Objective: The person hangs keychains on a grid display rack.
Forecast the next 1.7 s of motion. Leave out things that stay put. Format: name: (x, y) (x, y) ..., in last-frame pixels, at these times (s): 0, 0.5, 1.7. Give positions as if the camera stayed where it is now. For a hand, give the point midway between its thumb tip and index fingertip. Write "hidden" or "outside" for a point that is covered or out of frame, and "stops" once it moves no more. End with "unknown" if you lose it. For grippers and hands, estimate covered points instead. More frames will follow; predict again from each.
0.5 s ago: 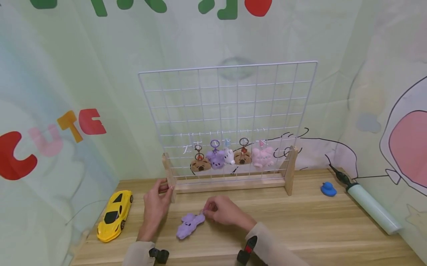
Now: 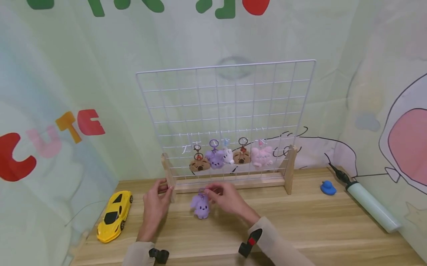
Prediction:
purple plush bunny keychain: (201, 206) (202, 196) (183, 173)
right hand: (196, 191) (193, 183) (178, 157)

